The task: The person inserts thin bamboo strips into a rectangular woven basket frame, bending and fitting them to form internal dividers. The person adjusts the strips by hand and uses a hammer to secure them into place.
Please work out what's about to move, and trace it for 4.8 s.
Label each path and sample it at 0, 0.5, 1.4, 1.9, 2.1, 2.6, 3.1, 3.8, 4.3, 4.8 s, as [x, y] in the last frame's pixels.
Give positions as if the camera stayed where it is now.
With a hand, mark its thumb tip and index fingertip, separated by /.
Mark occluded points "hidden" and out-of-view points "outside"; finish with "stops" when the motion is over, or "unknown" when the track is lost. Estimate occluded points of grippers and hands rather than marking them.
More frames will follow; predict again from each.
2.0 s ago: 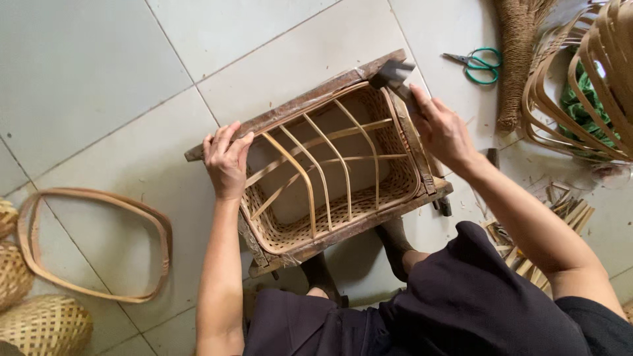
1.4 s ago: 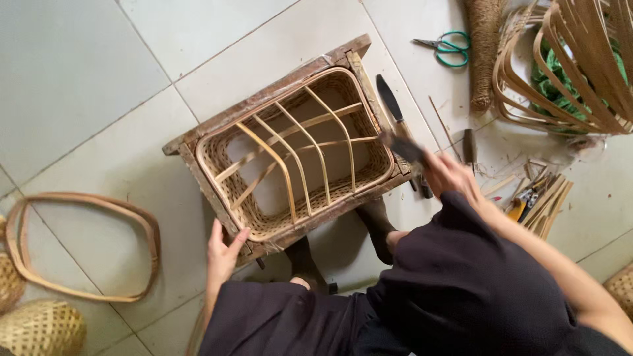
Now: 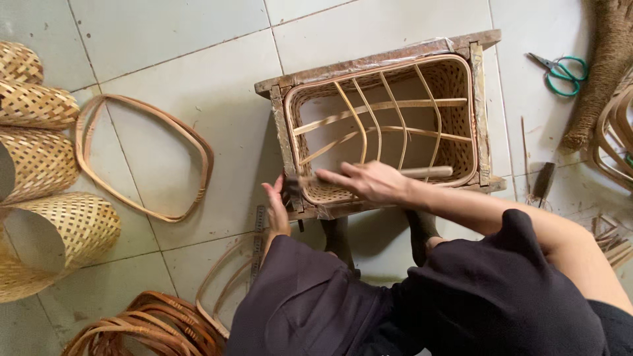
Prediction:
wooden mold with light woven basket: [380, 131] [379, 134] [379, 138] [380, 134] [383, 136] [384, 134] [387, 136] [384, 145] [384, 117] [382, 121]
hammer with wooden handle: [358, 178] [357, 146] [412, 89] [520, 100] [511, 110] stops
left hand: [269, 187]/[280, 176] [303, 185]/[289, 175] [302, 177]/[284, 161] [302, 145]/[273, 134] [301, 148]/[273, 134] [306, 143]/[275, 133] [307, 145]/[277, 132] [290, 161]/[285, 145] [258, 158]/[255, 151] [268, 168]/[261, 161]
right hand: [355, 185]/[322, 173] [340, 147]/[314, 129] [402, 80]/[392, 57] [512, 104]/[528, 95] [516, 77]/[524, 65] [290, 143]/[301, 147] [294, 143]/[316, 136] [484, 123]/[484, 114] [509, 110]/[515, 90] [500, 112]/[502, 93]

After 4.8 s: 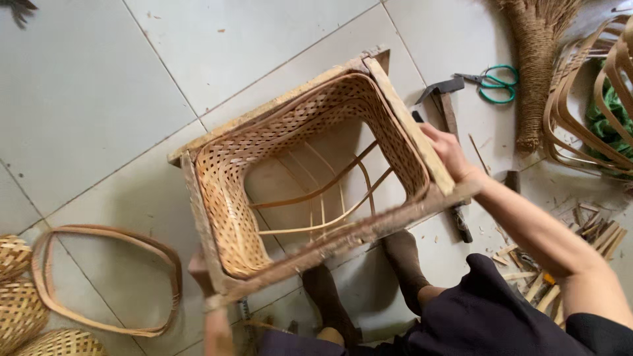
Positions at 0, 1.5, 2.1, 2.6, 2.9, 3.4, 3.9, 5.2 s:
wooden mold with light woven basket: [312, 178] [310, 206] [308, 204] [317, 201] [319, 201] [314, 203] [319, 205] [331, 174]
hammer with wooden handle: [448, 119] [421, 220] [386, 273] [325, 257] [300, 259] [277, 224] [353, 185] hidden
left hand: [217, 249]/[210, 241] [337, 293]/[336, 250] [230, 229]/[200, 217] [232, 223]/[199, 212] [229, 222]/[196, 210] [224, 221]/[193, 210] [225, 222]/[195, 209] [226, 253]/[220, 243]
right hand: [415, 148]/[412, 129] [395, 211]/[402, 219] [358, 261]/[365, 262] [308, 273]/[310, 267] [279, 266]/[285, 263] [262, 225]/[263, 227] [333, 181]/[341, 182] [446, 161]/[445, 147]

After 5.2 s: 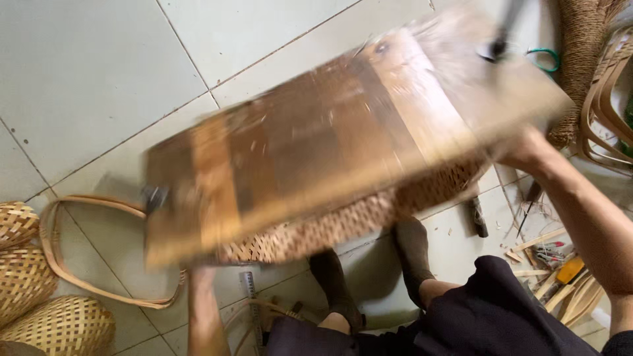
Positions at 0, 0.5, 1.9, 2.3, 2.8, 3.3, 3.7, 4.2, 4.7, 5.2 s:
wooden mold with light woven basket: [341, 153] [327, 163] [280, 143] [230, 133] [232, 139] [200, 154] [83, 108] [17, 101] outside outside
hammer with wooden handle: hidden [499, 127] [499, 127] [499, 127] [499, 127] [499, 127] [499, 127] [489, 114] outside outside
left hand: [230, 228]/[225, 218] [230, 222]/[213, 211] [248, 211]/[244, 200] [281, 167]/[279, 150] [322, 161]/[314, 127] [362, 150]/[365, 143] [259, 95]/[259, 95] [195, 117]/[184, 92] [286, 167]/[258, 121] [284, 168]/[257, 121]
right hand: [465, 146]/[464, 130] [436, 145]/[434, 119] [376, 187]/[369, 170] [350, 230]/[342, 223] [361, 236]/[356, 231] [365, 237]/[360, 232] [391, 225]/[385, 217] [494, 156]/[511, 137] [480, 41]/[474, 34] outside

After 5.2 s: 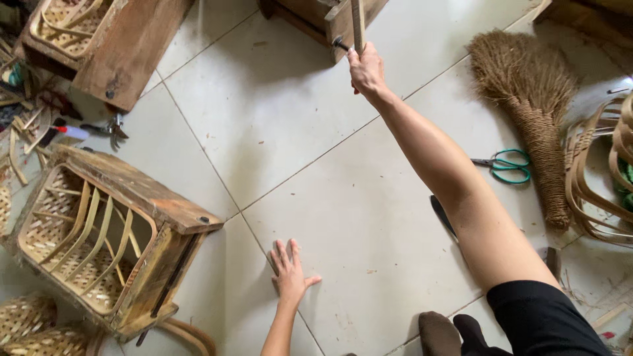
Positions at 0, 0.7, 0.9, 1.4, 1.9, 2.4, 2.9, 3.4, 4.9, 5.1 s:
hammer with wooden handle: [358, 25] [414, 208] [439, 232] [502, 212] [508, 192] [503, 165] stops
wooden mold with dark woven basket: [321, 20] [351, 91] [371, 130] [358, 175] [359, 221] [360, 208] [373, 238] [374, 265] [374, 248] [375, 248]
bunch of bent bamboo strips: hidden [388, 122] [388, 122] [388, 122] [388, 122] [388, 122] [371, 252] [377, 278] [376, 207] [373, 211]
left hand: [319, 279]/[291, 238] [313, 193]/[307, 162] [340, 221]/[330, 189] [341, 267]/[343, 241] [376, 296]/[370, 272] [386, 272]/[382, 248] [417, 310]/[388, 289] outside/[387, 338] [338, 260]/[308, 254] [336, 258]/[308, 252]
right hand: [351, 48]/[358, 55] [430, 259]/[431, 256] [457, 291]/[459, 286] [512, 271]/[528, 261] [527, 262]/[532, 245] outside [341, 302]/[346, 283] [339, 313]/[350, 309] [322, 231]/[329, 224] [324, 221]/[328, 223]

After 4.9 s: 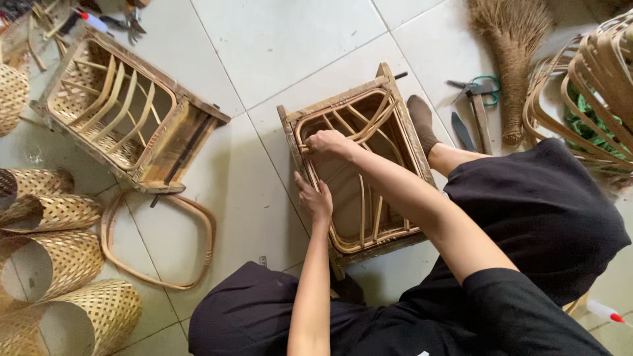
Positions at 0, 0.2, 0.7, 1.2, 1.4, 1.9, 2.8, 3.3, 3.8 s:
wooden mold with dark woven basket: [354, 173] [355, 174] [363, 170] [363, 173] [364, 172] [364, 170] [363, 168] [361, 164] [361, 161]
bunch of bent bamboo strips: [361, 136] [358, 140] [362, 135] [414, 118] [414, 122] [394, 131] [378, 151] [369, 151] [353, 170]
left hand: [320, 183]/[294, 174] [319, 180]/[293, 173] [321, 182]/[296, 174] [321, 182]/[296, 174] [321, 182]/[295, 173] [318, 181]/[293, 173] [318, 183]/[294, 175] [333, 166]/[302, 154] [366, 181]/[370, 177]
right hand: [308, 157]/[316, 152] [311, 147]/[315, 150] [300, 160]/[320, 159] [356, 112]/[356, 115] [360, 113]/[362, 115] [343, 127]/[344, 119] [333, 137]/[332, 123] [331, 126]/[339, 108] [328, 128]/[320, 121]

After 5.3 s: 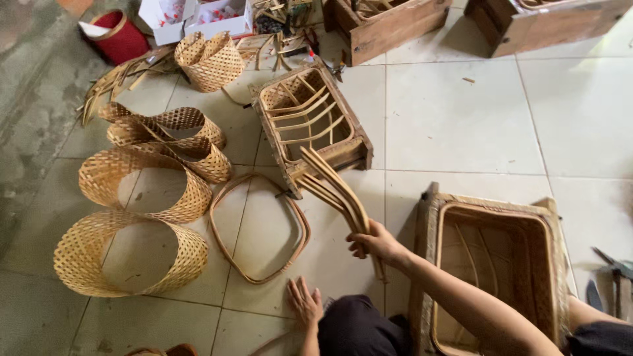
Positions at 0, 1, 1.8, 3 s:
bunch of bent bamboo strips: [344, 203] [254, 70] hidden hidden
left hand: [316, 282]/[298, 269] [343, 304]/[304, 275] [324, 283]/[304, 257] [441, 237]/[431, 208]
right hand: [355, 237]/[354, 230] [268, 78]/[272, 82] [401, 292]/[401, 287] [436, 222]/[437, 218]

